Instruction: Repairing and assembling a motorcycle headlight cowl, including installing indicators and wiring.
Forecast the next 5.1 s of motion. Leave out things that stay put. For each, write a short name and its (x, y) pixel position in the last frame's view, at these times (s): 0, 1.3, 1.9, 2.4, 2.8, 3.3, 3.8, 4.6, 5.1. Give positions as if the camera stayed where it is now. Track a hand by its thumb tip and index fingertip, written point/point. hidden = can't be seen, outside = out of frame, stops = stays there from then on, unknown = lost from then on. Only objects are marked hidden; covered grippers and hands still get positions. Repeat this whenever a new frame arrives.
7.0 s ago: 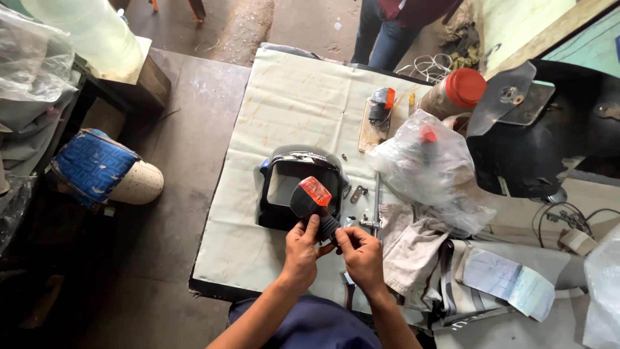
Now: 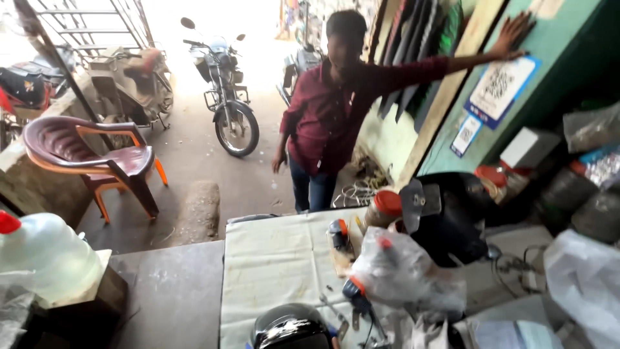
black indicator with orange lens and wire: (356, 294) (356, 294) (356, 294) (356, 294) (334, 277) (317, 264) stops
glossy black and blue headlight cowl: (293, 330) (279, 336) (275, 288) (281, 260) (264, 266) (259, 265) (262, 266) (261, 261) (263, 265)
worn matte black headlight cowl with tape: (446, 215) (446, 215) (446, 215) (446, 215) (446, 215) (428, 214) (386, 191) (364, 196) (355, 197)
right hand: (325, 334)/(328, 319) (311, 341)/(320, 319) (299, 347)/(300, 330) (301, 303)/(312, 290) (348, 272)/(349, 268) (409, 192)/(414, 192) (389, 230)/(394, 222) (356, 238)/(363, 224) (353, 238)/(361, 222)

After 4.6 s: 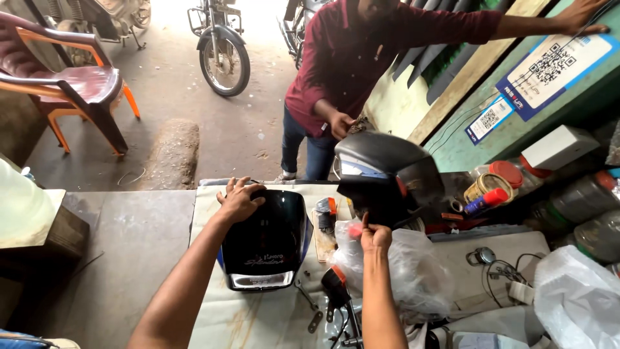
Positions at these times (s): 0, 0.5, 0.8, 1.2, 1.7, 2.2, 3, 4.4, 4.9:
glossy black and blue headlight cowl: (264, 238) (267, 245) (272, 235) (277, 238) (274, 237) (272, 235) (266, 230) (285, 210) (280, 213)
worn matte black headlight cowl with tape: (387, 179) (377, 179) (384, 179) (387, 184) (379, 184) (369, 185) (407, 215) stops
left hand: (263, 203)/(263, 190) (266, 208)/(259, 191) (269, 202)/(228, 189) (272, 206)/(236, 196) (270, 208)/(231, 195) (268, 206)/(230, 194) (264, 198)/(227, 192) unknown
right hand: (371, 225)/(380, 208) (367, 223)/(378, 206) (373, 223)/(381, 207) (372, 227)/(375, 221) (371, 228)/(373, 217) (374, 228)/(371, 222) (262, 220)/(274, 203) (304, 249)/(301, 260) (299, 252)/(292, 265)

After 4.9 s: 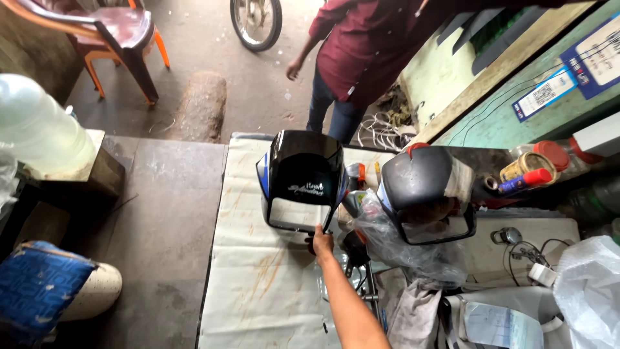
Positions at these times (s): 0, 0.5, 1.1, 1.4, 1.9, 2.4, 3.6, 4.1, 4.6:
glossy black and blue headlight cowl: (303, 181) (319, 188) (308, 196) (289, 232) (276, 243) (303, 233) (309, 236) (299, 323) (319, 337)
right hand: (319, 221)/(312, 233) (332, 226)/(323, 237) (322, 243)/(315, 250) (321, 279)/(314, 289) (337, 300)/(333, 311) (332, 335)/(331, 344) (364, 291)/(344, 293) (375, 293)/(361, 294) (375, 282)/(365, 286)

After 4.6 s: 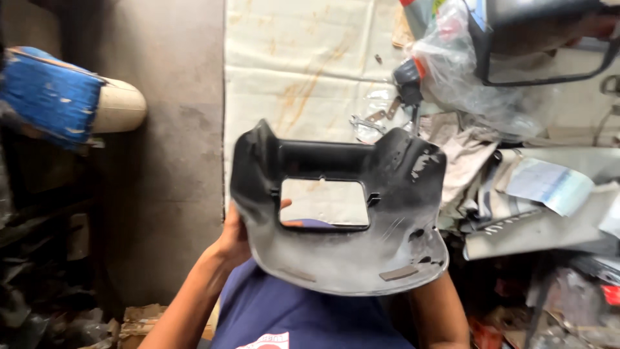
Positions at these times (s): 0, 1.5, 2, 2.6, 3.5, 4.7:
black indicator with orange lens and wire: (409, 79) (409, 79) (409, 79) (409, 79) (447, 121) (374, 158)
glossy black and blue headlight cowl: (336, 208) (308, 190) (310, 190) (293, 201) (295, 176) (299, 190)
left hand: (233, 194)/(280, 192) (258, 208)/(265, 195) (259, 210)/(268, 210) (247, 231)/(245, 212) (272, 211)/(250, 188) (375, 173)/(376, 173)
right hand: (418, 159)/(402, 162) (403, 178)/(367, 170) (405, 201)/(383, 183) (390, 149)/(393, 142) (421, 158)/(416, 144) (396, 190)/(392, 188)

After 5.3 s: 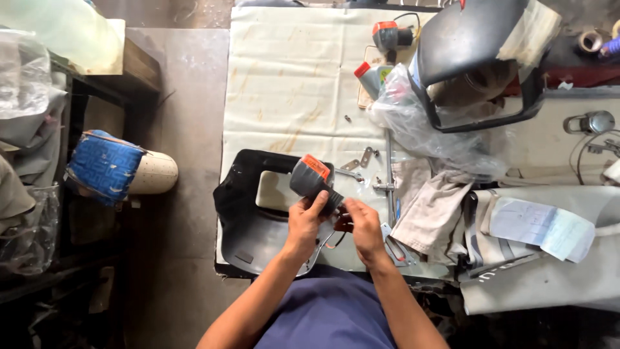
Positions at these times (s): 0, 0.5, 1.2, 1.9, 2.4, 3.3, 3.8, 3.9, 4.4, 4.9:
black indicator with orange lens and wire: (312, 180) (311, 179) (309, 181) (306, 179) (305, 180) (304, 180) (308, 189) (308, 192) (300, 195) (322, 193)
left hand: (323, 194)/(329, 194) (323, 192)/(328, 194) (321, 194)/(326, 194) (318, 191)/(324, 194) (319, 192)/(324, 195) (318, 192)/(324, 195) (316, 197)/(324, 208) (314, 201)/(323, 213) (310, 216)/(314, 214) (324, 211)/(327, 209)
right hand: (349, 203)/(341, 206) (347, 204)/(342, 203) (345, 202)/(336, 206) (343, 202)/(333, 207) (339, 207)/(337, 207) (342, 203)/(332, 208) (335, 218)/(338, 215) (332, 223)/(336, 219) (331, 225)/(330, 224) (344, 227)/(341, 221)

